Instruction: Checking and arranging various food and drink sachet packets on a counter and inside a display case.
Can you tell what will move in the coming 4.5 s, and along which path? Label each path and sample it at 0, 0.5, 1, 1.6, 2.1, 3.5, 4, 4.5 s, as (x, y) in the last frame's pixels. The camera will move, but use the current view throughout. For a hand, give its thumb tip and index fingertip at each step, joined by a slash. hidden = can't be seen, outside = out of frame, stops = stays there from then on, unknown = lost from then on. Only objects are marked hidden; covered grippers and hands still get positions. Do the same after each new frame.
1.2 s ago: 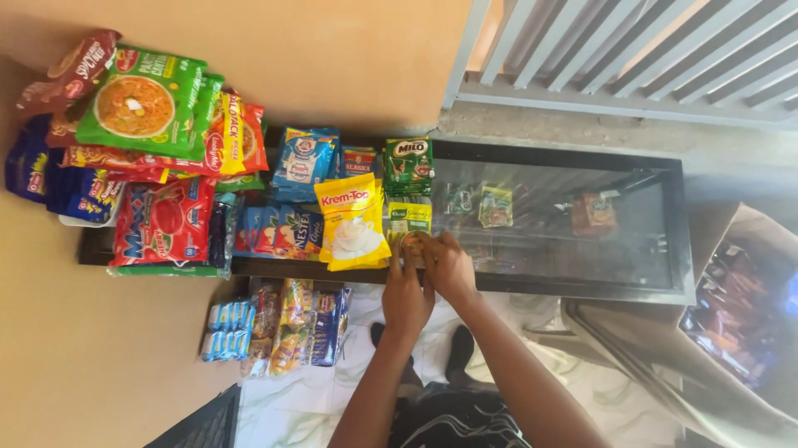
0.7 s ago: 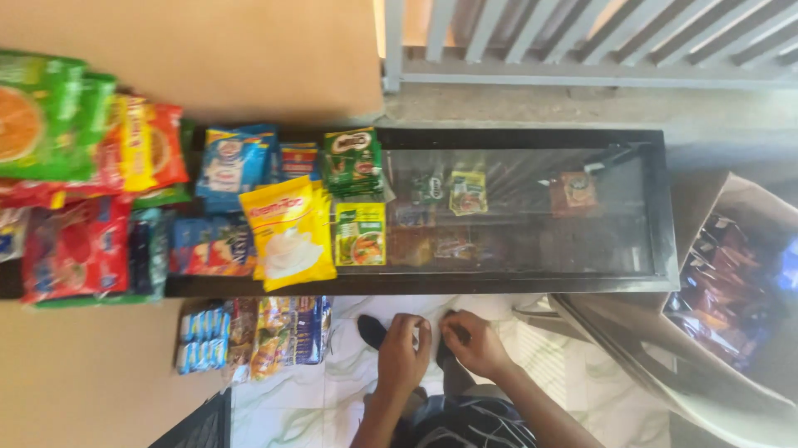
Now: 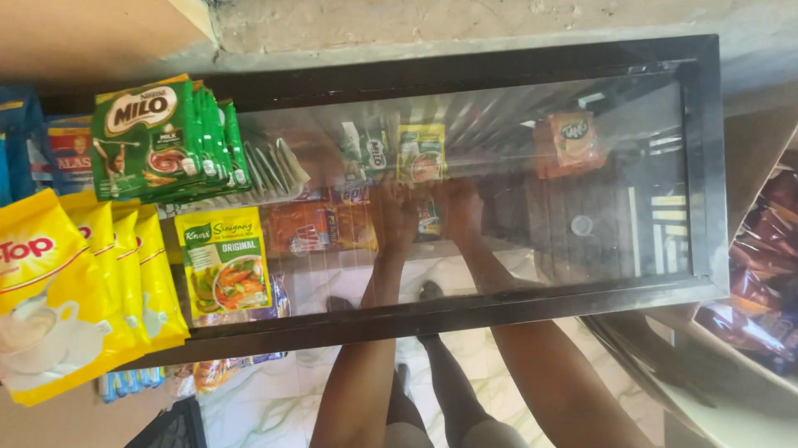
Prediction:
yellow-green Knorr Sinigang sachet: (421, 154) (428, 199) (410, 356) outside hidden hidden hidden (264, 354)
left hand: (409, 190)/(393, 171) (410, 226)/(402, 218) (400, 378)/(390, 353) unknown
right hand: (433, 185)/(449, 184) (452, 220)/(450, 215) (429, 390)/(428, 375) unknown

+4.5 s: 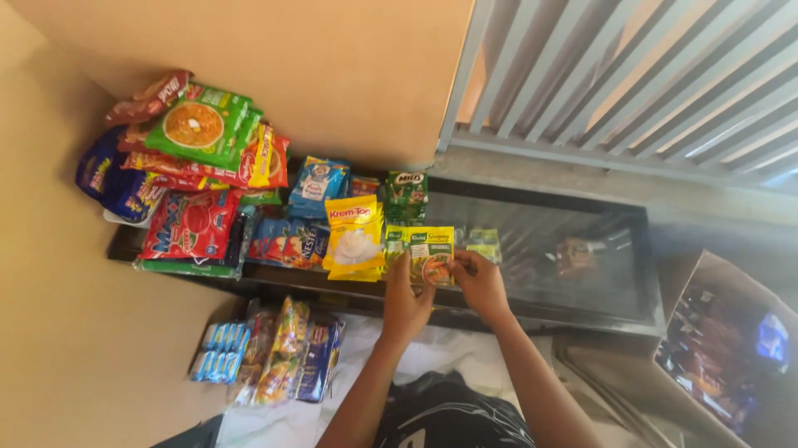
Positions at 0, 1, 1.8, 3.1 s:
yellow-green Knorr Sinigang sachet: (431, 256) (406, 238) (406, 238) hidden
yellow-green Knorr Sinigang sachet: (485, 250) (485, 250) (471, 255) (383, 277)
left hand: (432, 281)/(407, 250) (460, 311)/(458, 294) (472, 259)/(463, 252) (403, 337)/(384, 319)
right hand: (451, 262)/(451, 255) (469, 316)/(470, 314) (487, 264)/(492, 256) (435, 310)/(425, 317)

